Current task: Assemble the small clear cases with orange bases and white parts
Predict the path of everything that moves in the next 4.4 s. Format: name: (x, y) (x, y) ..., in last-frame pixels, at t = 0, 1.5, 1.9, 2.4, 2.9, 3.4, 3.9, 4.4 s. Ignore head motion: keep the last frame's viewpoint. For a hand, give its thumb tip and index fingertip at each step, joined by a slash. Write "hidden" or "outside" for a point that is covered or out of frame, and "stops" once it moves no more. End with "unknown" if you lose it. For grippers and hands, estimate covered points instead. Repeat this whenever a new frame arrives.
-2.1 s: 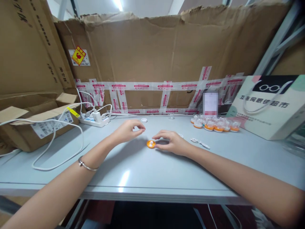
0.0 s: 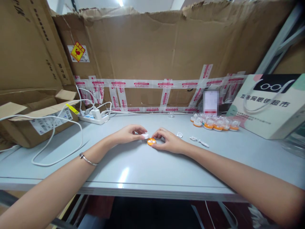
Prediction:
orange round base: (152, 142) (151, 142) (151, 142) (151, 143) (151, 143) (151, 144) (151, 143) (152, 135)
white round cap insert: (145, 135) (150, 135) (151, 136) (152, 138) (151, 139) (151, 140) (151, 140) (150, 132)
left hand: (146, 138)/(148, 134) (150, 135)/(148, 137) (151, 136)/(148, 138) (151, 139)/(152, 137) (152, 141)/(153, 139) (151, 144)/(152, 140) (151, 146)/(152, 142) (152, 137)/(151, 129)
right hand: (153, 146)/(152, 140) (153, 147)/(152, 140) (152, 146)/(153, 140) (152, 147)/(154, 140) (152, 146)/(152, 140) (154, 145)/(152, 140) (154, 145)/(152, 141) (153, 138)/(150, 135)

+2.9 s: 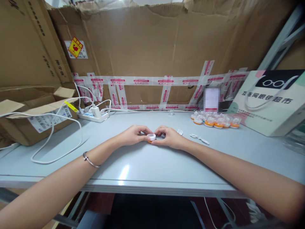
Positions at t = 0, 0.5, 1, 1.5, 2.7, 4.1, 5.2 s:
orange round base: (151, 141) (151, 141) (151, 141) (152, 132) (150, 136) (149, 142) (149, 142)
white round cap insert: (151, 137) (151, 137) (151, 137) (150, 129) (149, 132) (149, 139) (149, 139)
white lens holder stem: (204, 141) (204, 141) (204, 141) (204, 141) hidden (154, 125) (150, 126)
left hand: (152, 138)/(153, 136) (152, 142)/(153, 138) (152, 143)/(152, 139) (152, 134)/(151, 126) (149, 139)/(152, 133) (155, 130)/(156, 122) (152, 130)/(154, 125)
right hand: (152, 143)/(152, 137) (154, 143)/(152, 137) (154, 143)/(152, 138) (154, 135)/(150, 132) (160, 130)/(156, 133) (157, 127)/(155, 129) (202, 139)/(202, 138)

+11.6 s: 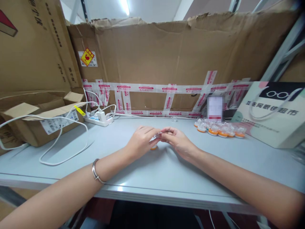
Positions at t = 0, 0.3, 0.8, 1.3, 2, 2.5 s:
white lens holder stem: (155, 136) (151, 126) (156, 134) (153, 139) stops
white slotted lens basket: hidden (151, 127) (156, 134) (152, 139) stops
white slotted lens basket: (158, 135) (152, 126) (157, 134) (154, 139) stops
left hand: (161, 139)/(161, 134) (151, 125)/(154, 121) (157, 136)/(160, 130) (152, 140)/(157, 137) (154, 141)/(159, 140) (154, 140)/(159, 139)
right hand: (160, 134)/(162, 132) (164, 127)/(161, 128) (159, 133)/(159, 133) (154, 148)/(153, 142) (154, 145)/(155, 137) (154, 146)/(154, 137)

